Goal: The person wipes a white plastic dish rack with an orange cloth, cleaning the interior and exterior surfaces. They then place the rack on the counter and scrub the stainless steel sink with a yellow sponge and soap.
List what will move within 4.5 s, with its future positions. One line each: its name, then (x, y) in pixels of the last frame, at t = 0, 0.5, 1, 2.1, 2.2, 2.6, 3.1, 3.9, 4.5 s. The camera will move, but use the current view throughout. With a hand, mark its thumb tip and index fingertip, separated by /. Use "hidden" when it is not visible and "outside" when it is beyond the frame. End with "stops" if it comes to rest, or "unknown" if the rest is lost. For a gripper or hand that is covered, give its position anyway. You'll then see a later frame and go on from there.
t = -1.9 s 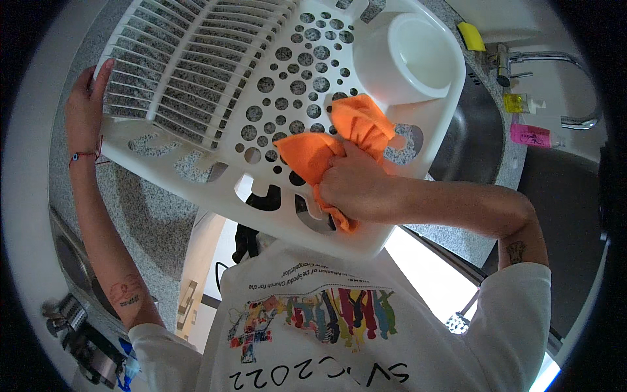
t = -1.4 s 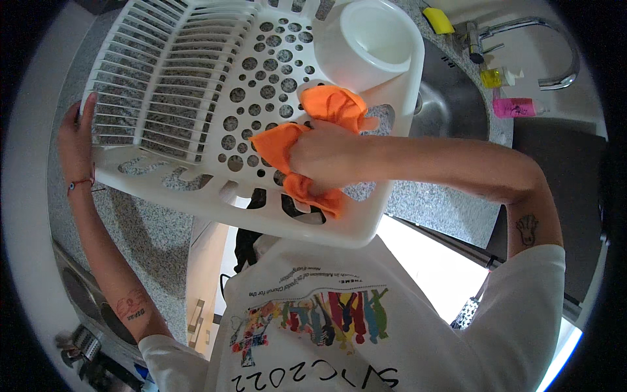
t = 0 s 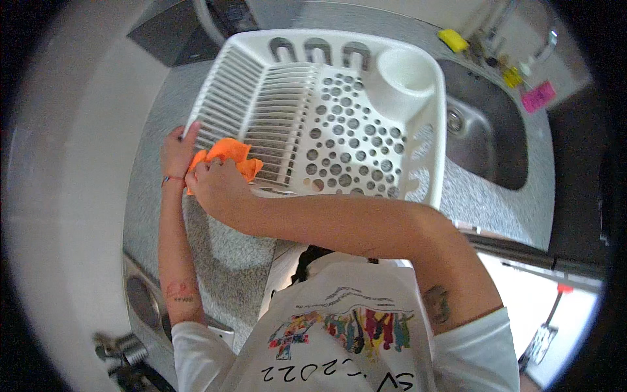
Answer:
white plastic dish rack: (315, 127) (325, 118) (325, 118) (438, 74) (439, 87) (480, 157) (441, 126) (382, 102) (335, 86)
orange cloth: (225, 160) (525, 234) (534, 284) (580, 265) (558, 256) hidden hidden (525, 217) (478, 193)
left hand: (199, 124)/(184, 129) (215, 113)/(206, 97) (471, 229)/(464, 150) (468, 328)/(541, 156) (464, 336)/(520, 166) outside/(554, 267) (495, 312)/(424, 260) (337, 361)/(325, 285) (302, 293)/(332, 273)
right hand: (209, 190)/(207, 175) (508, 269)/(530, 233) (540, 313)/(554, 283) (509, 326)/(551, 318) (520, 284)/(557, 274) unknown

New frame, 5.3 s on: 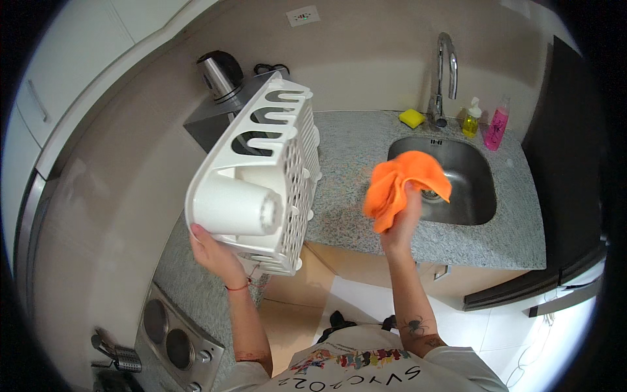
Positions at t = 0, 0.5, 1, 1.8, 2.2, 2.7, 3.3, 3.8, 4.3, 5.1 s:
white plastic dish rack: (263, 171) (262, 162) (272, 159) (290, 172) (284, 149) (297, 144) (299, 151) (289, 152) (294, 163) (252, 124)
orange cloth: (402, 184) (301, 169) (409, 73) (395, 73) (415, 93) (476, 70) (532, 154) (448, 107) (429, 85) (465, 147)
left hand: (193, 227)/(204, 214) (172, 235)/(188, 216) (171, 255)/(185, 236) (155, 261)/(162, 241) (148, 238)/(157, 222) (159, 253)/(166, 235) (179, 267)/(184, 249) (177, 267)/(182, 250) (172, 268)/(177, 251) (189, 214)/(201, 198)
right hand: (411, 184)/(402, 170) (275, 199)/(275, 182) (423, 67)/(418, 63) (408, 74)/(408, 66) (411, 114)/(398, 102) (477, 104)/(480, 85) (531, 145)/(548, 129) (448, 119)/(440, 110) (431, 72)/(410, 61) (501, 137)/(493, 113)

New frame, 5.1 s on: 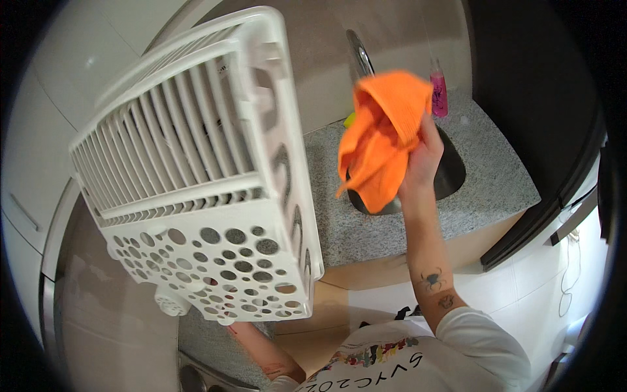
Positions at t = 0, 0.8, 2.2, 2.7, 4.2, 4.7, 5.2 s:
white plastic dish rack: (206, 186) (206, 189) (209, 202) (211, 209) (229, 211) (235, 228) (240, 241)
orange cloth: (382, 135) (265, 84) (280, 100) (253, 203) (255, 254) (294, 264) (292, 218)
left hand: (179, 280)/(186, 263) (197, 277)/(204, 261) (200, 313)/(202, 293) (187, 324)/(184, 309) (180, 290)/(188, 268) (193, 287)/(200, 268) (194, 304)/(200, 289)
right hand: (414, 107)/(398, 89) (257, 68)/(263, 53) (276, 82)/(286, 74) (263, 201)/(250, 184) (248, 246)/(239, 217) (297, 270)/(294, 253) (298, 219)/(298, 211)

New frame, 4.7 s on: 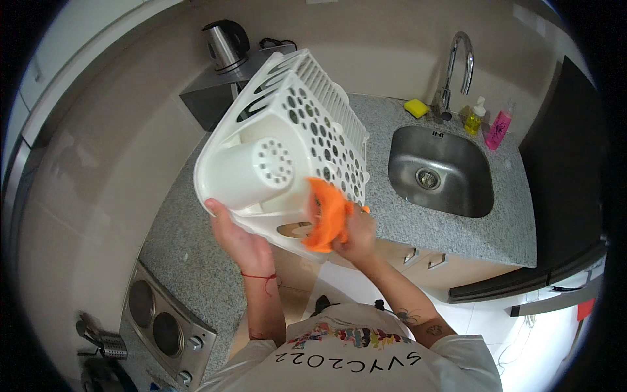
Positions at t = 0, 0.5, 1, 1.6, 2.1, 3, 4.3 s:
white plastic dish rack: (286, 152) (276, 168) (264, 168) (274, 186) (267, 202) hidden (250, 209)
orange cloth: (328, 216) (334, 168) (337, 217) (308, 263) (320, 271) (340, 196) (337, 173)
left hand: (207, 202)/(219, 181) (195, 221)/(205, 205) (196, 216)/(204, 198) (194, 239)/(209, 220) (204, 256)/(216, 247) unknown
right hand: (328, 224)/(334, 205) (340, 172)/(343, 164) (343, 221)/(344, 210) (317, 278)/(316, 272) (334, 285)/(322, 282) (337, 181)/(337, 176) (329, 161)/(331, 153)

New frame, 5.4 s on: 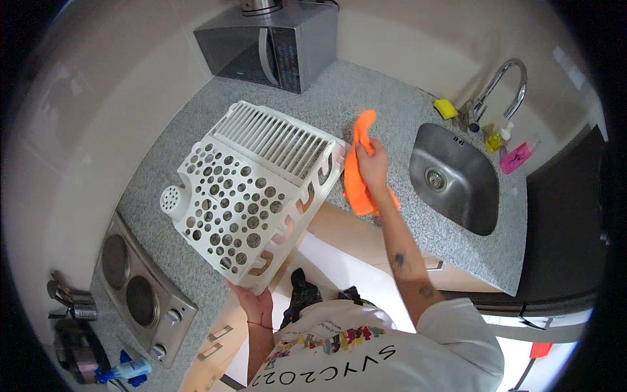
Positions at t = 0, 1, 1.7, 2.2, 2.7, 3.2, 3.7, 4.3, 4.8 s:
orange cloth: (362, 171) (347, 191) (322, 212) (285, 290) (303, 162) (335, 112) (297, 153) (272, 212) (260, 147)
left hand: (225, 277)/(234, 258) (238, 270)/(244, 256) (228, 272)/(238, 250) (277, 297)/(292, 280) (239, 267)/(250, 249) (243, 265)/(251, 248) (244, 262)/(252, 247) (243, 261)/(255, 247) (243, 257)/(253, 241)
right hand: (357, 145)/(361, 140) (328, 181)/(330, 175) (305, 225)/(312, 225) (287, 285)/(284, 275) (296, 143)/(301, 148) (346, 111)/(339, 110) (296, 126)/(298, 143) (256, 236)/(259, 224) (253, 171)/(260, 158)

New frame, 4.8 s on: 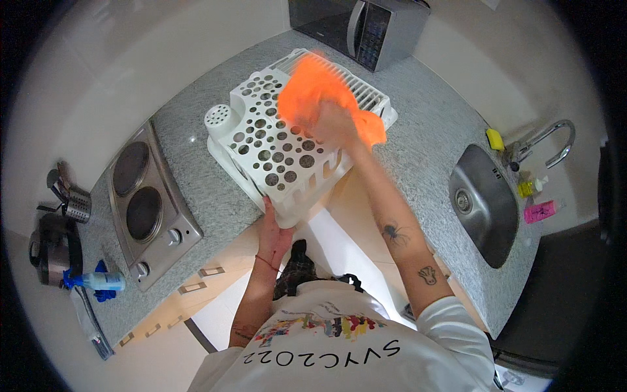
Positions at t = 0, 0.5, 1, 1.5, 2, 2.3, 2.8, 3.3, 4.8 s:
white plastic dish rack: (296, 132) (290, 131) (288, 131) (286, 127) (286, 127) (285, 122) (293, 131) (300, 143) (252, 70)
orange cloth: (321, 98) (319, 108) (247, 211) (293, 239) (366, 74) (338, 103) (312, 81) (350, 82) (189, 103)
left hand: (266, 199)/(279, 187) (267, 200)/(281, 188) (247, 223)/(265, 202) (248, 230)/(286, 223) (276, 251)/(242, 217) (292, 230)/(251, 195) (273, 236)/(266, 216) (254, 235)/(240, 216) (163, 94)/(159, 75)
right hand: (307, 117)/(317, 109) (311, 108)/(304, 95) (245, 208)/(244, 190) (291, 254)/(303, 236) (386, 62)/(398, 54) (319, 105)/(320, 93) (300, 99)/(298, 91) (335, 86)/(334, 83) (189, 119)/(181, 109)

